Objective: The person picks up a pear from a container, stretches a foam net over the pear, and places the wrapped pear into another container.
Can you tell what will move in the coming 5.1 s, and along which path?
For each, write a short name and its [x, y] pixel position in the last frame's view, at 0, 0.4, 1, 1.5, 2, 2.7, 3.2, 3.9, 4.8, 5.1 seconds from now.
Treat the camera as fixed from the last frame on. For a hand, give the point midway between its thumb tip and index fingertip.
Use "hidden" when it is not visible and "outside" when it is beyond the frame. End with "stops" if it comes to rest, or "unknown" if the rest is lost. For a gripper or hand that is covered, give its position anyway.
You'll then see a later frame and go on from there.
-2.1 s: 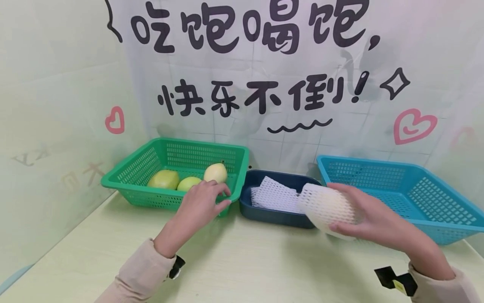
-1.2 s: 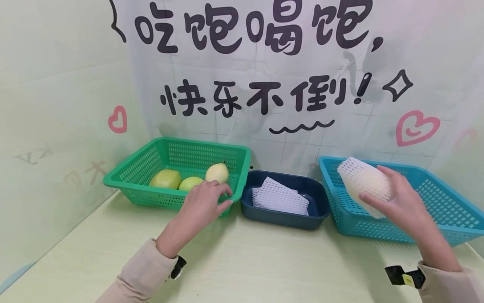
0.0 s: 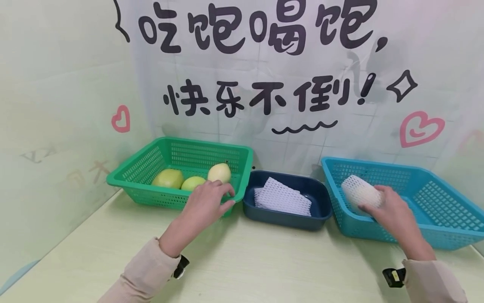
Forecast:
pale pear in white foam net: [362, 196] [358, 206] [358, 208] [358, 207] [363, 208] stops
left hand: [226, 200] [227, 201] [227, 201] [227, 201] [227, 201] [227, 201] [227, 197] [207, 180] [199, 177] [199, 179]
right hand: [358, 196] [355, 203] [355, 200] [356, 198] [347, 194] [305, 209] [299, 217] stops

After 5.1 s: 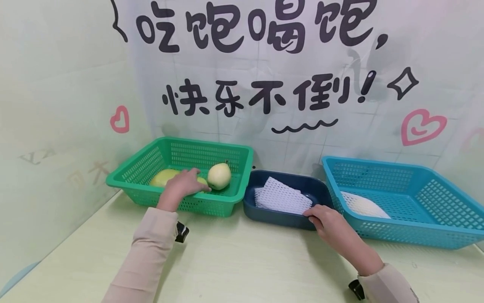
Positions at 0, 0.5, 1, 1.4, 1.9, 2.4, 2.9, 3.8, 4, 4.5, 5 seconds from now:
light green pear: [199, 183] [202, 187] [208, 187] [211, 179] [209, 172] [210, 166] [232, 169] [284, 227] [289, 239] [286, 250] [279, 251]
left hand: [198, 179] [203, 187] [208, 186] [212, 175] [211, 165] [211, 159] [232, 160] [285, 230] [290, 243] [285, 253] [275, 244]

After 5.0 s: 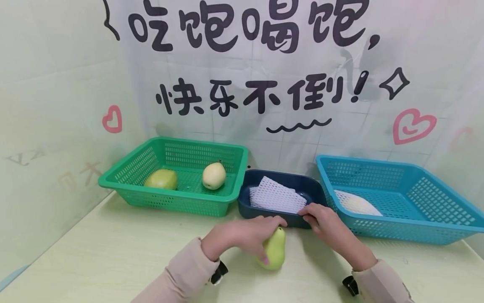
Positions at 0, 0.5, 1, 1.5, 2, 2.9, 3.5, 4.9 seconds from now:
white foam net sleeve: [279, 195] [279, 195] [279, 195] [279, 195] [278, 197] [282, 193] [289, 185] hidden
right hand: [295, 216] [294, 217] [294, 217] [296, 207] [286, 209] [297, 203] [302, 191] unknown

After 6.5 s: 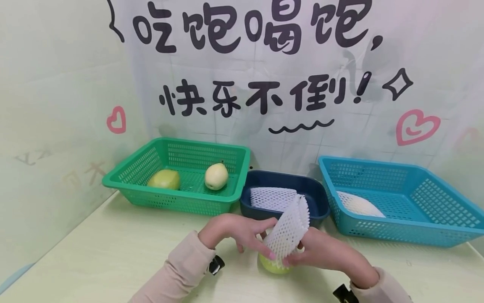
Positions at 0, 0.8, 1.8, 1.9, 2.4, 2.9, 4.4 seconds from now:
light green pear: [277, 256] [278, 254] [277, 256] [276, 256] [279, 254] [278, 254] [289, 211]
white foam net sleeve: [287, 230] [286, 240] [282, 243] [283, 243] [281, 247] [278, 248] [288, 207]
left hand: [272, 240] [267, 250] [264, 247] [264, 248] [260, 253] [260, 255] [266, 225]
right hand: [273, 248] [274, 257] [276, 251] [276, 252] [273, 259] [276, 258] [285, 210]

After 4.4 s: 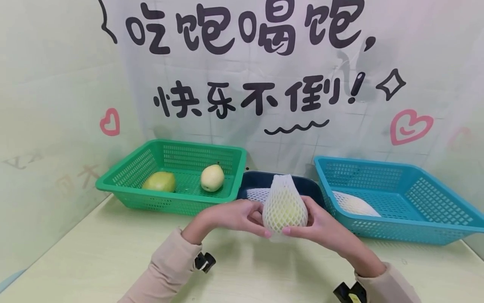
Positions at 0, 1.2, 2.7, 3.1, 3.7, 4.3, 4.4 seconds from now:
light green pear: [285, 212] [379, 182] [383, 205] hidden hidden [388, 213] [388, 213]
white foam net sleeve: [284, 208] [375, 179] [381, 203] hidden hidden [386, 212] [386, 212]
left hand: [262, 226] [222, 201] stops
right hand: [281, 211] [372, 178] [385, 200] unknown

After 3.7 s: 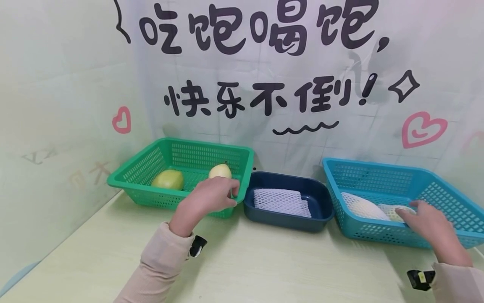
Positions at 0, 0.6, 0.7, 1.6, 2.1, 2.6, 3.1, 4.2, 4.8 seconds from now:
left hand: [229, 203] [228, 203] [228, 203] [228, 202] [229, 203] [229, 202] [223, 185] [171, 169] [175, 176]

